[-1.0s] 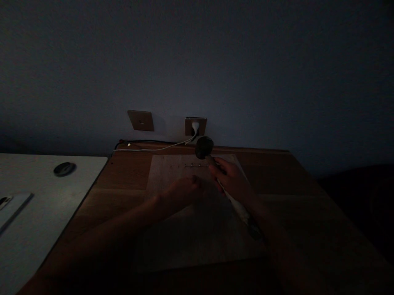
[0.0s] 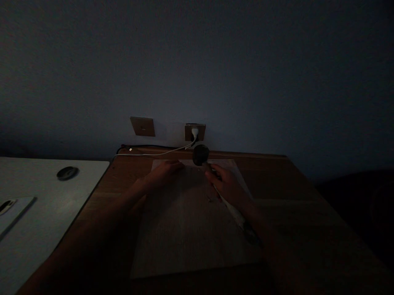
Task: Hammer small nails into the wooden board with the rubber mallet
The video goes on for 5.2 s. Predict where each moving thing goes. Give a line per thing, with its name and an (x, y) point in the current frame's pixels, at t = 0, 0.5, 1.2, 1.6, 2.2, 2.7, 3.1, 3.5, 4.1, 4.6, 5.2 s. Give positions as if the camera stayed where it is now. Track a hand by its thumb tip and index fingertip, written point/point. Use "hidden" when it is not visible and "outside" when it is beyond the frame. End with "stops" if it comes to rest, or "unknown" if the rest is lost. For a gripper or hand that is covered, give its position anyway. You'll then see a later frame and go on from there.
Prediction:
rubber mallet with black head and white handle: (223, 197) (223, 198) (220, 200) (216, 201) (202, 202) (203, 203) (203, 202) (207, 200) (223, 193) (217, 196) (208, 200)
left hand: (180, 171)/(185, 171) (180, 176)/(184, 176) (176, 170)/(179, 169) (177, 172)/(180, 172) (178, 172)/(181, 159) (177, 172)/(181, 159) (177, 172)/(181, 159) (177, 172)/(181, 162) (209, 209)/(208, 212) (168, 170)/(171, 168) (170, 171)/(172, 171)
right hand: (205, 173)/(204, 175) (205, 173)/(205, 176) (202, 176)/(202, 178) (198, 178)/(197, 179) (186, 179)/(187, 182) (186, 180)/(186, 181) (187, 180)/(187, 182) (191, 178)/(191, 179) (204, 167)/(206, 171) (198, 170)/(199, 174) (190, 177)/(192, 180)

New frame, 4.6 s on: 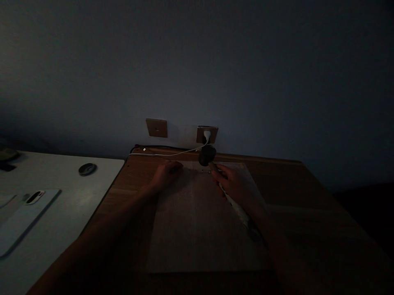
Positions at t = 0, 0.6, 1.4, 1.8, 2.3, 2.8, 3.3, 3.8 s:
rubber mallet with black head and white handle: (229, 197) (220, 201) (207, 203) (206, 203) (208, 205) (222, 205) (230, 222) (218, 216)
left hand: (178, 170)/(181, 168) (181, 171)/(182, 171) (180, 173)/(184, 161) (179, 173)/(182, 165) stops
right hand: (210, 171)/(210, 175) (202, 177)/(203, 180) (190, 180)/(192, 184) (189, 181)/(190, 183) (190, 183)/(192, 186) (210, 177)/(212, 171) (231, 202)/(224, 203) (216, 206)/(216, 210)

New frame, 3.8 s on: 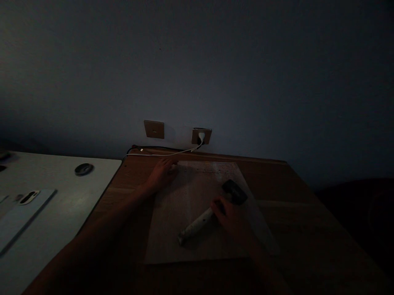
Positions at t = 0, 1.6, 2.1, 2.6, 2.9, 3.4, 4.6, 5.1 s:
rubber mallet with black head and white handle: (212, 211) (214, 203) (214, 203) (214, 203) (214, 203) (215, 203) (231, 209) (231, 209)
light wooden board: (204, 207) (289, 211) (263, 207) (207, 199) stops
left hand: (175, 171)/(179, 164) (256, 240)/(262, 220) (220, 224)/(228, 212) (153, 221)/(167, 211) (163, 201)/(168, 197) (181, 166)/(182, 162) (181, 163)/(187, 161) (186, 164)/(192, 165)

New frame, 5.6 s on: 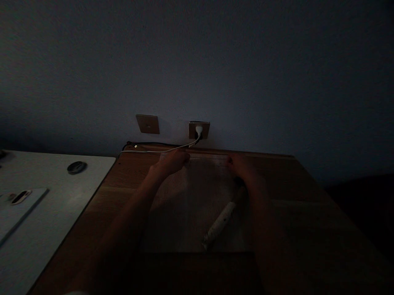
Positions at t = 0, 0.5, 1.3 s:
right hand: (229, 163)/(226, 165) (221, 165)/(218, 165) (220, 162)/(215, 163)

